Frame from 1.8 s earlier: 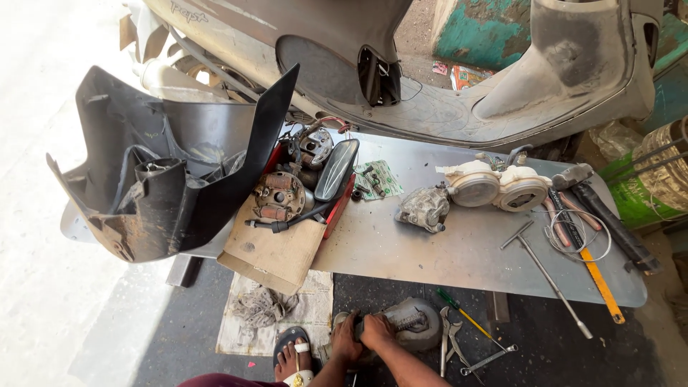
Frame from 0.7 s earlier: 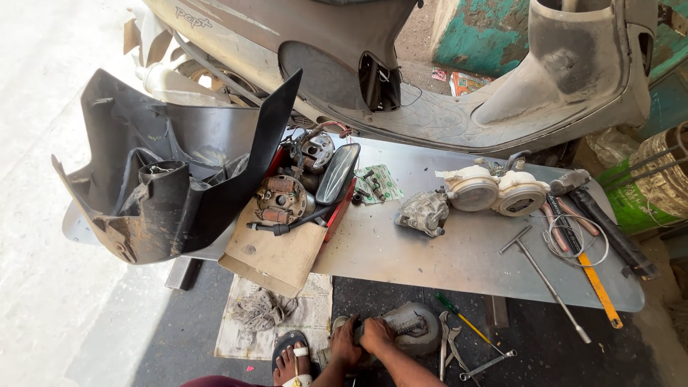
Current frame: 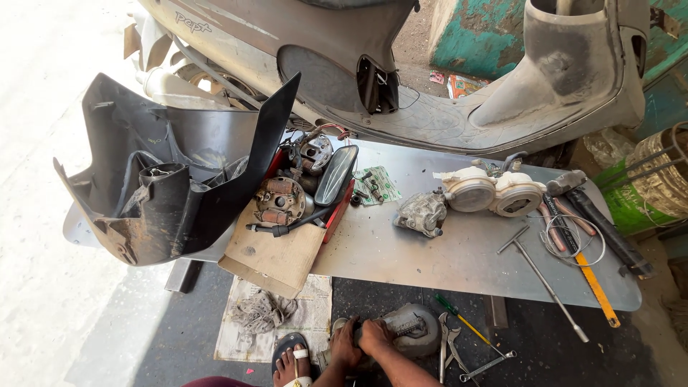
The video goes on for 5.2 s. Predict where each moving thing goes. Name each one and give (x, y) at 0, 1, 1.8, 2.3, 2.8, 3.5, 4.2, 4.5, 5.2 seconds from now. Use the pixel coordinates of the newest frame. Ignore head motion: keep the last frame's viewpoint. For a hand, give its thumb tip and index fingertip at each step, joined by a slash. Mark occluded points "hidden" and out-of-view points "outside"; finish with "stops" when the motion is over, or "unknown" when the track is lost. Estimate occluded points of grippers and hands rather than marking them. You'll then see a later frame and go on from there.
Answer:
grey metal transmission cover: (394, 332) (393, 331) (390, 329) (389, 333) (387, 315) (361, 325) (364, 331) stops
silver double-ended ring spanner: (488, 365) (488, 365) (488, 365) (488, 365) (488, 365) (488, 365) (488, 365) (488, 365) (393, 357)
left hand: (362, 347)/(357, 315) (359, 344)/(359, 314) (356, 336)/(342, 311) (349, 332)/(349, 320) (368, 308)/(354, 311) (342, 337)/(333, 317) (344, 335)/(342, 325) (350, 334)/(335, 332) (356, 322)/(337, 326)
right hand: (364, 339)/(367, 330) (366, 334)/(368, 326) (364, 335)/(365, 323) (359, 342)/(363, 324) (369, 340)/(377, 327) (345, 376)/(349, 373) outside (450, 381)/outside (367, 368)/(369, 375)

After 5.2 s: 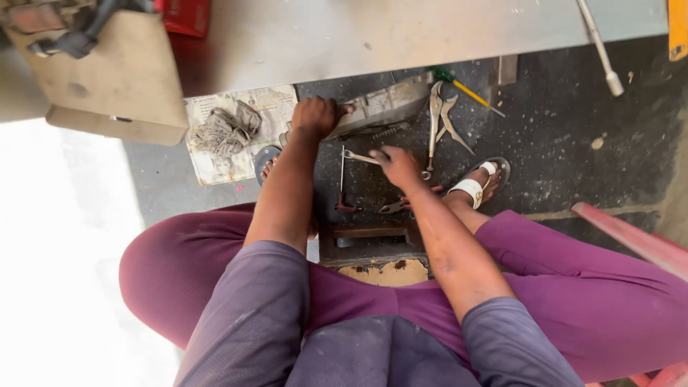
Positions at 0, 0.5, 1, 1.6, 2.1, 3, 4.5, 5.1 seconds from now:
grey metal transmission cover: (365, 112) (364, 113) (364, 112) (363, 111) (366, 110) (364, 106) (375, 132) (370, 136)
silver double-ended ring spanner: (385, 163) (363, 154) (378, 152) (369, 149) (363, 160) (390, 126) (408, 181) (417, 146)
left hand: (349, 108)/(330, 116) (348, 107)/(335, 113) (345, 107)/(335, 110) (351, 99)/(338, 86) (353, 94)/(339, 85) (346, 83)/(335, 69) (347, 152)/(348, 130) (350, 140)/(342, 129)
right hand: (373, 152)/(379, 154) (365, 146)/(378, 150) (380, 147)/(385, 155) (382, 148)/(382, 146) (369, 162)/(370, 160) (399, 110)/(399, 110) (413, 137)/(415, 143) (409, 145)/(425, 131)

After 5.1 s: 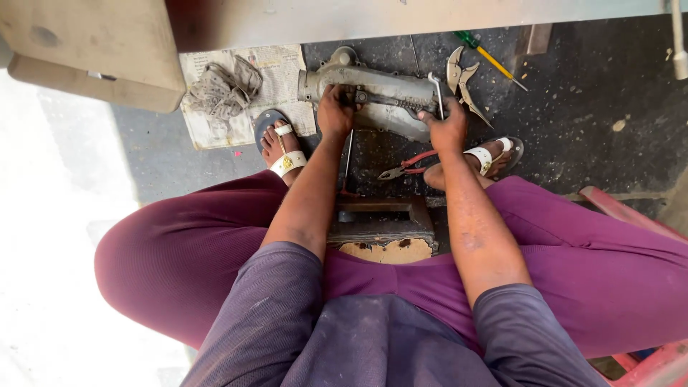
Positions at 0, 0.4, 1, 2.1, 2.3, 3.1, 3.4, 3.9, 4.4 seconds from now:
grey metal transmission cover: (380, 99) (381, 94) (382, 95) (374, 102) (374, 102) (364, 111) (367, 109) (372, 110) (374, 112)
silver double-ended ring spanner: (441, 110) (440, 100) (447, 95) (404, 90) (401, 95) (349, 71) (367, 63) (398, 96) hidden
left hand: (358, 103)/(350, 90) (360, 102)/(349, 93) (360, 103)/(348, 94) (363, 106)/(350, 99) stops
right hand: (420, 112)/(438, 97) (421, 112)/(434, 99) (428, 107)/(438, 96) (392, 92)/(376, 78) (397, 94)/(373, 83) (344, 69)/(344, 62) (364, 70)/(368, 47) (372, 100)/(375, 91) (337, 90)/(338, 78)

